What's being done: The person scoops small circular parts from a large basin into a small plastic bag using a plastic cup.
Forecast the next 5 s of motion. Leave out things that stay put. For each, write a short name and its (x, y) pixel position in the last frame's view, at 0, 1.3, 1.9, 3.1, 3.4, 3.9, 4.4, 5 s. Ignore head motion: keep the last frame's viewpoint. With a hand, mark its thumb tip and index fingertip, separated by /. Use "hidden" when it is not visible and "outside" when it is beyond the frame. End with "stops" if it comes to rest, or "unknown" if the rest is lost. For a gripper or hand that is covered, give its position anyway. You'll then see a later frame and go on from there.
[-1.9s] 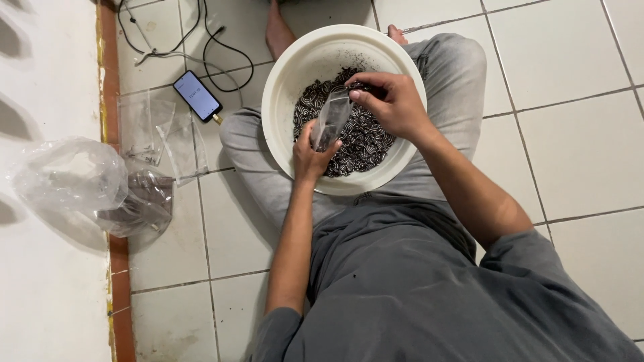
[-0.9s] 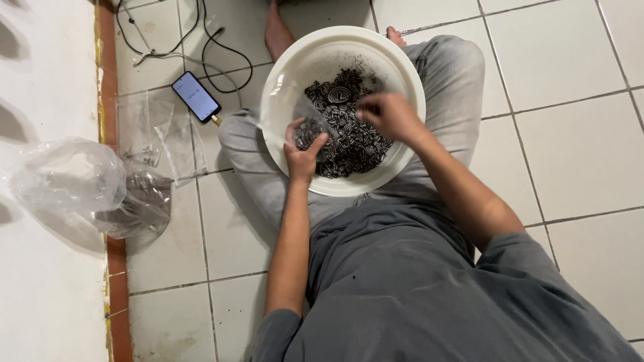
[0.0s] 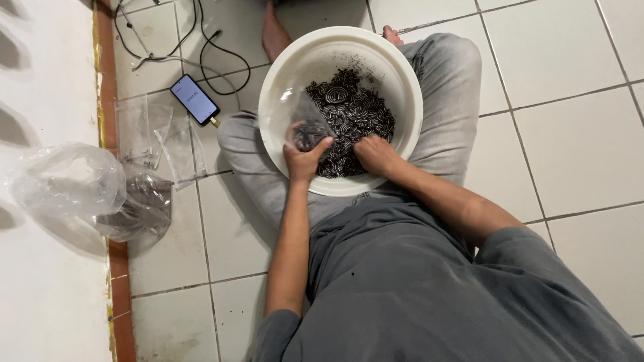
small clear plastic bag: (304, 120) (308, 120) (318, 118) (306, 121) (303, 122) (308, 121) stops
right hand: (361, 152)/(366, 155) (358, 139)/(356, 134) (353, 97)/(351, 86) (352, 90)/(347, 78) (355, 165)/(366, 148) (355, 158)/(357, 153) (355, 154)/(357, 155) (353, 145)/(350, 143)

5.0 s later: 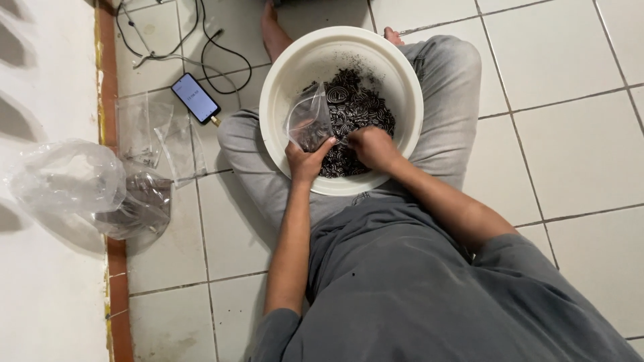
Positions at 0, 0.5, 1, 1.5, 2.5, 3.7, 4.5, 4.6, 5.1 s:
small clear plastic bag: (310, 121) (312, 121) (312, 120) (319, 118) (325, 121) (316, 119) (315, 116) (316, 115) (331, 123)
left hand: (338, 140)/(315, 124) (339, 141)/(316, 124) (339, 142)/(317, 125) (340, 143)/(321, 127) (344, 145)/(323, 127) (342, 142)/(324, 125) (340, 141)/(320, 126) (342, 142)/(323, 127) (344, 145)/(331, 128)
right hand: (354, 145)/(351, 143) (355, 137)/(355, 128) (364, 133)/(361, 132) (353, 112)/(350, 104) (345, 90)/(337, 79) (363, 155)/(366, 157) (350, 110)/(347, 99) (352, 105)/(350, 91) (350, 100)/(340, 88)

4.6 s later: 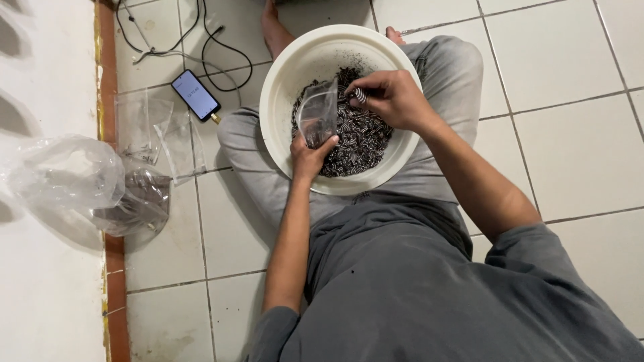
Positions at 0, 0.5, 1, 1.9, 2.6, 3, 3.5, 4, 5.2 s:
small clear plastic bag: (317, 116) (332, 123) (333, 123) (300, 119) (304, 116) (308, 118) (308, 115) (324, 118) (304, 110)
left hand: (342, 142)/(323, 128) (344, 145)/(331, 129) (345, 145)/(332, 130) (342, 144)/(304, 118) (336, 144)/(320, 129) (338, 144)/(321, 129) (337, 143)/(318, 128) (339, 146)/(327, 129) (331, 131)/(319, 130)
right hand: (353, 106)/(351, 91) (351, 100)/(342, 88) (349, 98)/(339, 87) (356, 157)/(359, 145) (353, 149)/(357, 152) (350, 150)/(356, 153) (356, 132)/(350, 129) (341, 94)/(331, 82) (361, 156)/(366, 145)

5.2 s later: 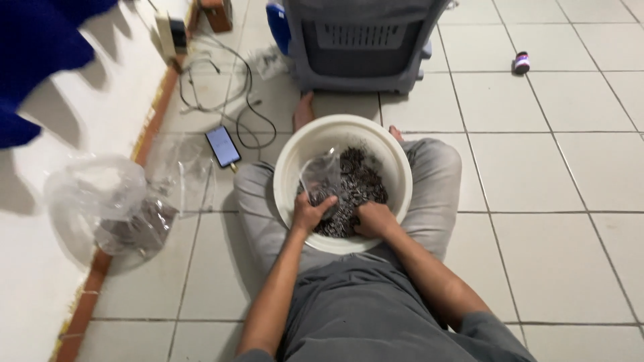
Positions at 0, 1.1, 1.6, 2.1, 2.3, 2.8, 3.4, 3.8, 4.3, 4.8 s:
small clear plastic bag: (321, 177) (327, 179) (332, 180) (349, 188) (348, 192) (342, 181) (337, 182) (350, 186) (354, 193) (354, 191)
left hand: (339, 199)/(328, 196) (345, 200)/(328, 187) (345, 201)/(330, 189) (346, 211)/(332, 193) (347, 214)/(334, 194) (347, 206)/(331, 191) (346, 203)/(329, 188) (349, 207)/(332, 198) stops
right hand: (358, 229)/(364, 221) (356, 225)/(362, 219) (358, 210)/(356, 205) (382, 183)/(381, 178) (375, 186)/(372, 181) (378, 186)/(375, 177) (358, 220)/(360, 216) (385, 179)/(388, 175) (380, 182)/(377, 179) (380, 184)/(375, 174)

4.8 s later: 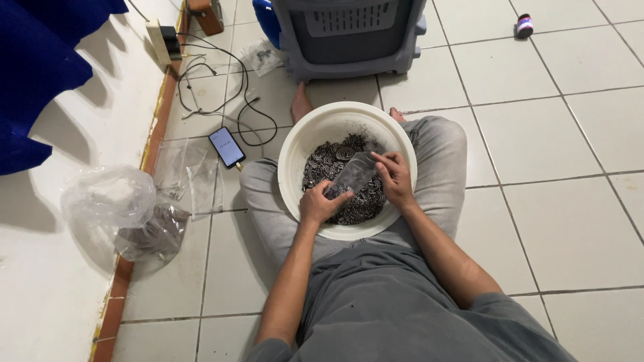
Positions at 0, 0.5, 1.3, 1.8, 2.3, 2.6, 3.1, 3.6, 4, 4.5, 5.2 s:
small clear plastic bag: (352, 175) (334, 165) (344, 170) (332, 170) (336, 173) (335, 173) (341, 172) (349, 176) (327, 173) (334, 171) (324, 176)
left hand: (351, 196)/(336, 193) (341, 181)/(327, 177) (343, 187)/(329, 187) (341, 184)/(334, 184) (342, 186)/(332, 184) (340, 186)/(331, 186) (344, 186)/(332, 183) (347, 190)/(334, 189) (328, 180)/(324, 177) (333, 181)/(325, 182) (315, 180)/(323, 182)
right hand: (377, 165)/(371, 155) (361, 216)/(366, 207) (381, 160)/(380, 156) (373, 165)/(372, 157) (364, 208)/(365, 206) (368, 211)/(369, 207) (378, 162)/(378, 160) (381, 163)/(375, 155) (364, 211)/(368, 207) (381, 162)/(380, 159) (358, 189)/(361, 183)

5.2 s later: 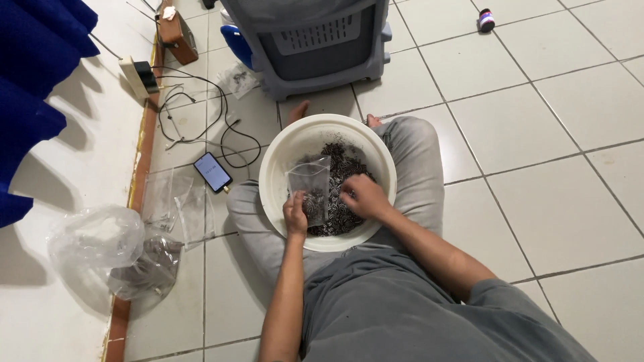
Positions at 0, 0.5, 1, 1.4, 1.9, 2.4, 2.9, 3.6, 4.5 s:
small clear plastic bag: (309, 189) (313, 187) (316, 187) (320, 183) (312, 182) (310, 180) (293, 162) (333, 193) (321, 182)
left hand: (301, 194)/(309, 195) (303, 195)/(311, 193) (322, 196)/(316, 191) (332, 204)/(316, 194) (327, 198)/(310, 193) (319, 191)/(300, 191) (306, 175)/(293, 180) (337, 212)/(323, 198) (334, 203)/(315, 194)
right hand: (343, 198)/(345, 192) (351, 220)/(354, 212) (353, 219)/(353, 215) (356, 173)/(353, 169) (347, 204)/(343, 184) (355, 190)/(357, 179) (357, 171)/(368, 170) (343, 217)/(350, 205) (352, 222)/(349, 209)

